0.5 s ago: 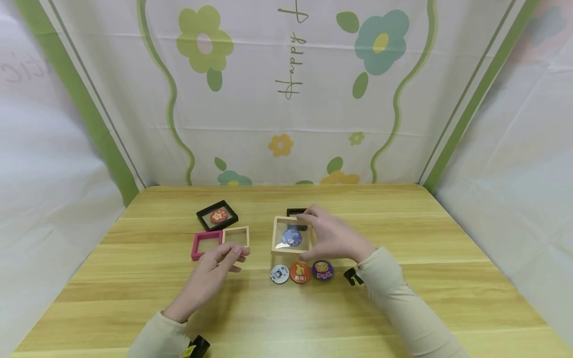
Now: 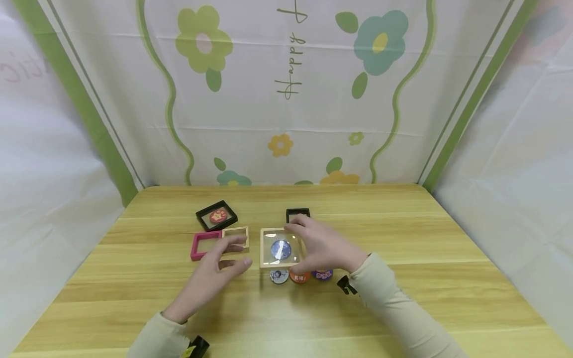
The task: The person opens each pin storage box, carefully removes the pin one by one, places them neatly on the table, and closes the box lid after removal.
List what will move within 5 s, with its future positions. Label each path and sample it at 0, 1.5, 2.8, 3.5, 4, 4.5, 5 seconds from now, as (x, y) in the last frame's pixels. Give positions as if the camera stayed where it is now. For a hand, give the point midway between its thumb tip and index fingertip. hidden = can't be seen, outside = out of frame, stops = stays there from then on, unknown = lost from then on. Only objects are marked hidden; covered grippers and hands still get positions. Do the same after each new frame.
large beige pin box with clear windows: (281, 248) (265, 265) (250, 248) stops
round blue pin badge: (281, 250) (264, 266) (250, 249) stops
left hand: (248, 250) (258, 268) (246, 253) stops
right hand: (286, 250) (270, 265) (262, 249) stops

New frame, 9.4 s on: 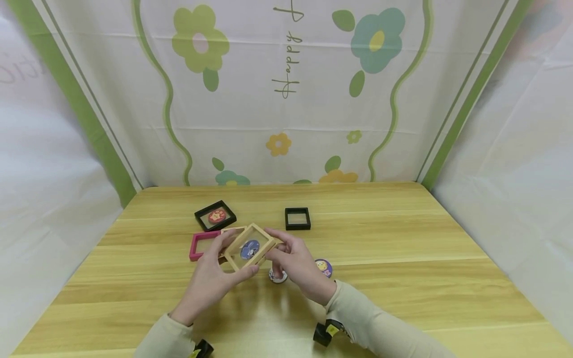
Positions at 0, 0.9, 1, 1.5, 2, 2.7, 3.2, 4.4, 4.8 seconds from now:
large beige pin box with clear windows: (250, 249) (250, 250) (250, 251) (252, 257) (252, 260) (252, 262) (255, 268) (262, 256) (261, 256)
round blue pin badge: (250, 250) (251, 251) (252, 252) (252, 257) (252, 262) (253, 266) (256, 276) (260, 265) (258, 265)
left hand: (246, 250) (244, 246) (243, 246) (239, 241) (236, 240) (234, 240) (236, 242) (244, 246) (257, 264)

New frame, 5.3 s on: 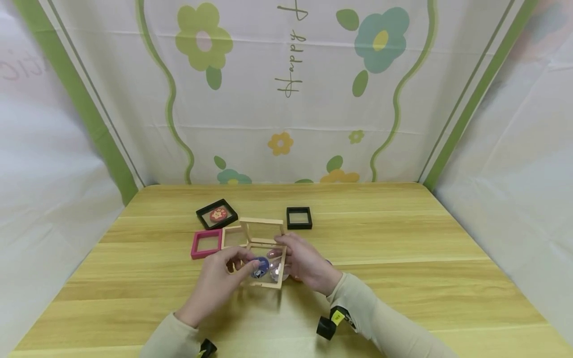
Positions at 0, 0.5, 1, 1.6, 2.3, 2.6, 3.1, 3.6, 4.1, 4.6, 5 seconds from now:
large beige pin box with clear windows: (263, 255) (283, 231) (286, 226) (284, 228) (285, 223) (285, 215) (283, 210) (271, 214) (263, 211) (264, 215) (265, 216)
round blue pin badge: (259, 266) (248, 258) (255, 272) (258, 272) stops
left hand: (256, 265) (246, 254) (256, 270) (256, 273) (254, 262) (252, 261) (250, 257) (248, 257) unknown
right hand: (275, 241) (295, 220) (300, 215) (298, 216) (297, 212) (295, 203) (286, 197) (275, 202) (272, 203) (275, 202) (279, 204)

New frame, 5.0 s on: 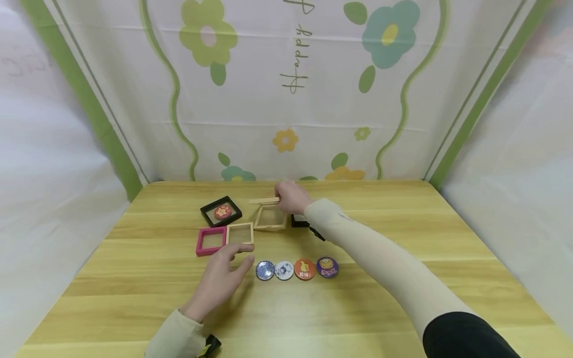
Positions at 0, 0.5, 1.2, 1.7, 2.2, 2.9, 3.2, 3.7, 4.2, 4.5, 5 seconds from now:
right hand: (283, 202) (283, 200) (288, 197) (279, 204) (276, 214) (284, 218) stops

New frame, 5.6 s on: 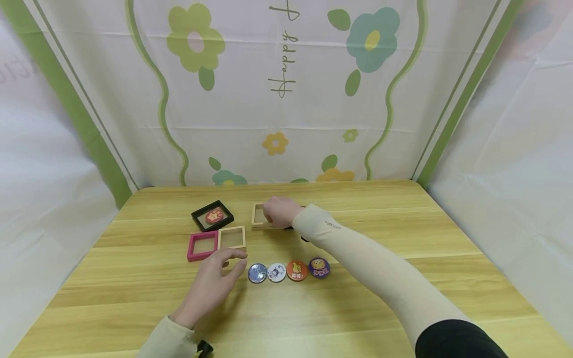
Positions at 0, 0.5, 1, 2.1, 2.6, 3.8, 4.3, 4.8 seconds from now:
left hand: (245, 261) (245, 261) (245, 254) (220, 197) (220, 201) (221, 206) stops
right hand: (273, 224) (272, 224) (282, 221) (315, 225) stops

